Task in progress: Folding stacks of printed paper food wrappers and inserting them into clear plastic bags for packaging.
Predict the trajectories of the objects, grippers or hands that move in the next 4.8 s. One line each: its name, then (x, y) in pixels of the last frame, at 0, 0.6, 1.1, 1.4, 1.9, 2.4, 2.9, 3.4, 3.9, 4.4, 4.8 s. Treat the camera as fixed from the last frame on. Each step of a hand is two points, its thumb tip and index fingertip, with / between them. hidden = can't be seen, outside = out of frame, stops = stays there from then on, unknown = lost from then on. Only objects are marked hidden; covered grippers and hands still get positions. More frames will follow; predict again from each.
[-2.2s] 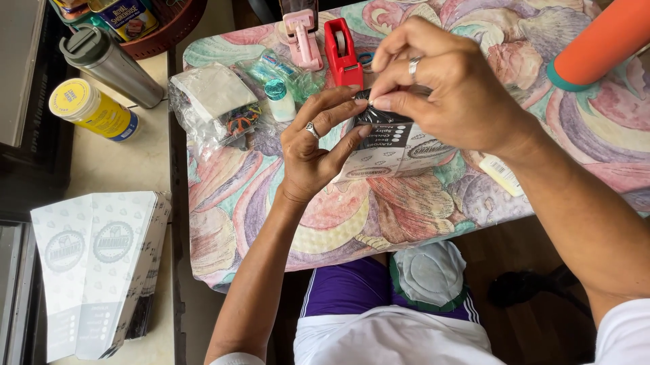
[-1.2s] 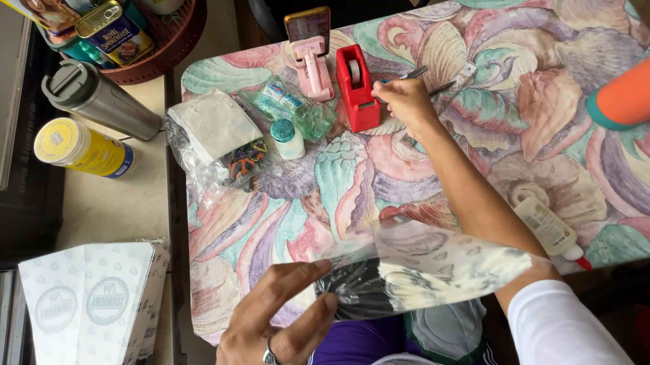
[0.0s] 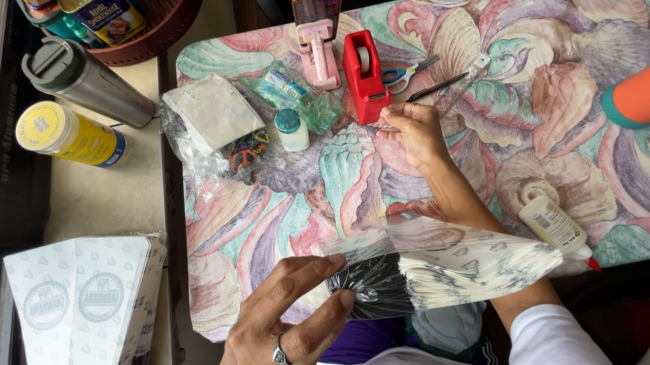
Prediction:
clear plastic bag of printed shawarma wrappers: (432, 272) (431, 272) (351, 254) (328, 291) (331, 292) (333, 306) (420, 330) (438, 355) (441, 301) (382, 263) (375, 290)
left hand: (349, 305)/(346, 298) (339, 303)/(337, 289) (275, 238)/(302, 194) (269, 237)/(277, 227) (289, 260)/(289, 232) (330, 260)/(310, 240) (353, 361)/(349, 330) (355, 348)/outside (355, 318)/(333, 304) (334, 270)/(336, 206) (357, 298)/(347, 254)
right hand: (384, 112)/(384, 113) (406, 116)/(405, 120) (382, 212)/(373, 207) (268, 230)/(292, 229) (291, 220)/(312, 211) (311, 253)/(282, 265) (411, 266)/(341, 289) (342, 293)/(335, 267) (339, 258)/(330, 234) (400, 280)/(361, 203) (386, 278)/(372, 252)

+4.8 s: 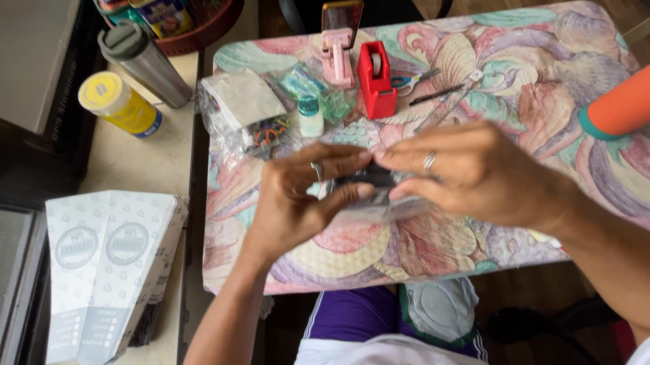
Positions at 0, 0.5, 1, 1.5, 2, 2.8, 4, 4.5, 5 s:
clear plastic bag of printed shawarma wrappers: (386, 193) (418, 166) (419, 152) (417, 168) (415, 169) (416, 169) (399, 168) (367, 210) (365, 214)
left hand: (373, 191)/(368, 156) (360, 196)/(362, 158) (364, 185)/(347, 155) (361, 197)/(353, 177) (361, 199)/(355, 177) (360, 198)/(354, 177) (338, 179)/(357, 150) (360, 197)/(348, 155) (361, 177)/(345, 161)
right hand: (393, 193)/(385, 166) (410, 81)/(406, 79) (387, 91)/(389, 87) (396, 106)/(397, 106) (386, 116)/(386, 116) (388, 115)/(387, 114) (447, 96)/(422, 106) (369, 155)/(386, 167) (366, 158)/(376, 166)

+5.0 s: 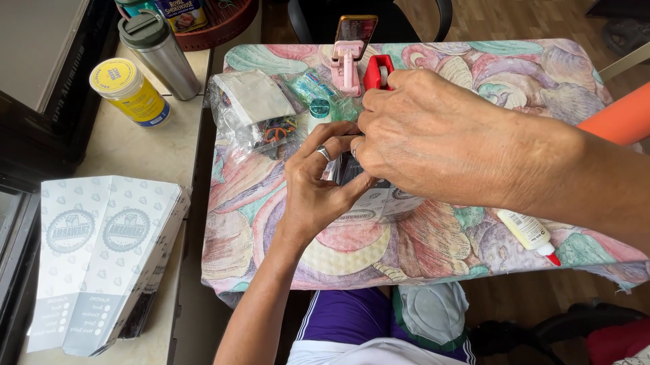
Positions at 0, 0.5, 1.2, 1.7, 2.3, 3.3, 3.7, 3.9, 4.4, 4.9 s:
clear plastic bag of printed shawarma wrappers: (378, 197) (414, 190) (430, 203) (426, 173) (418, 185) (490, 204) (481, 197) (479, 177) stops
left hand: (378, 160)/(364, 145) (390, 195)/(380, 177) (381, 211)/(368, 165) (415, 174)/(411, 138) (424, 163)/(392, 141) (460, 221)/(461, 198) (449, 212)/(449, 191) (451, 201)/(436, 160) (444, 190)/(438, 173) (443, 193)/(439, 170)
right hand: (382, 144)/(390, 153) (415, 155)/(395, 159) (386, 184)/(364, 166) (441, 191)/(438, 150) (454, 160)/(468, 135) (538, 130)/(534, 120) (408, 90)/(409, 99) (391, 96)/(396, 99) (395, 88)/(403, 88) (400, 109)/(408, 113)

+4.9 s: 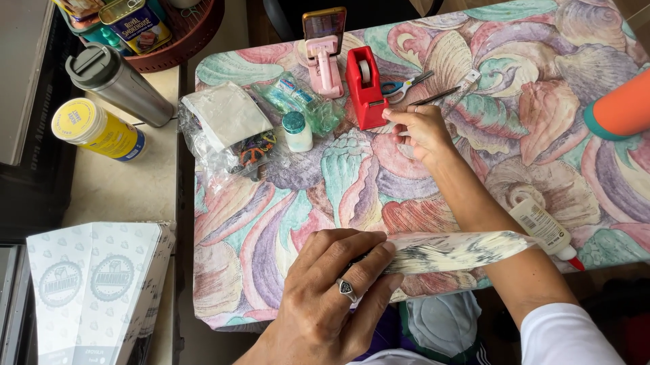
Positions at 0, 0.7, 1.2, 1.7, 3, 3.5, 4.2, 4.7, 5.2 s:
clear plastic bag of printed shawarma wrappers: (442, 253) (439, 258) (443, 269) (436, 286) (388, 285) (412, 291) (422, 272) (394, 277) (390, 270)
left hand: (398, 279)/(392, 248) (401, 283)/(396, 252) (403, 292)/(398, 264) (397, 287)/(391, 272) (415, 325)/(374, 224) (398, 270)/(394, 266) (393, 275)/(396, 264) (379, 245)/(388, 231) (382, 237)/(382, 215)
right hand: (382, 115)/(391, 119) (377, 130)/(378, 132) (414, 131)/(410, 132) (522, 92)/(533, 95) (440, 221)/(436, 246) (475, 223)/(440, 244) (435, 241)/(433, 234) (453, 264)/(460, 251) (486, 247)/(481, 241)

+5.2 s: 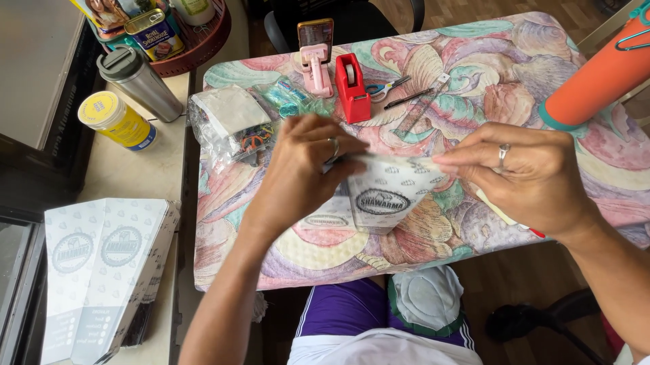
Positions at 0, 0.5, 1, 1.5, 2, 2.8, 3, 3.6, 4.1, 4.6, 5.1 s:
clear plastic bag of printed shawarma wrappers: (374, 193) (414, 191) (399, 259) (425, 169) (385, 206) (390, 206) (393, 208) (390, 208) (379, 221) (374, 232) (375, 229)
left hand: (367, 167)/(367, 150) (397, 246)/(394, 183) (252, 144)/(253, 130) (420, 177)/(405, 169) (345, 178)/(320, 148) (347, 192)/(335, 183) (348, 200)/(336, 185) (357, 199)/(345, 184) (358, 131)/(361, 126) (377, 160)/(377, 156) (379, 160)/(379, 157)
right hand: (446, 167)/(440, 157) (461, 152)/(454, 166) (537, 212)/(492, 221) (412, 92)/(422, 104) (328, 149)/(315, 155) (404, 193)/(407, 169) (407, 196)/(413, 177) (402, 210)/(412, 190) (402, 196)/(404, 138) (371, 244)/(351, 215) (368, 252)/(344, 230)

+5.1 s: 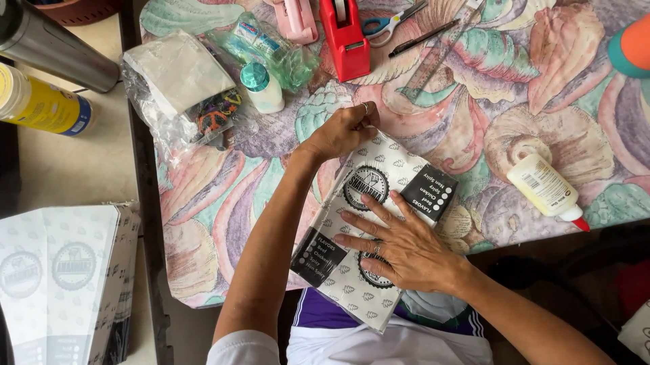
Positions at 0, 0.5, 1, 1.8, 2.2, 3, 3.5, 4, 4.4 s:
clear plastic bag of printed shawarma wrappers: (372, 229) (372, 229) (370, 230) (428, 234) (372, 265) (413, 198) (410, 184) (405, 194) (405, 203)
left hand: (377, 133)/(378, 127) (375, 129)/(377, 123) (375, 132)/(376, 124) (320, 229)/(320, 233) (311, 265)/(286, 263) (292, 233)/(299, 211) (297, 221)/(297, 205) (293, 229)/(292, 209) (292, 232)/(292, 211)
right hand: (361, 265)/(332, 239) (375, 257)/(347, 211) (412, 189)/(437, 142) (484, 241)/(475, 170) (374, 243)/(377, 232) (368, 26)/(368, 32) (358, 40)/(361, 37) (359, 64)/(360, 62) (357, 71)/(359, 70)

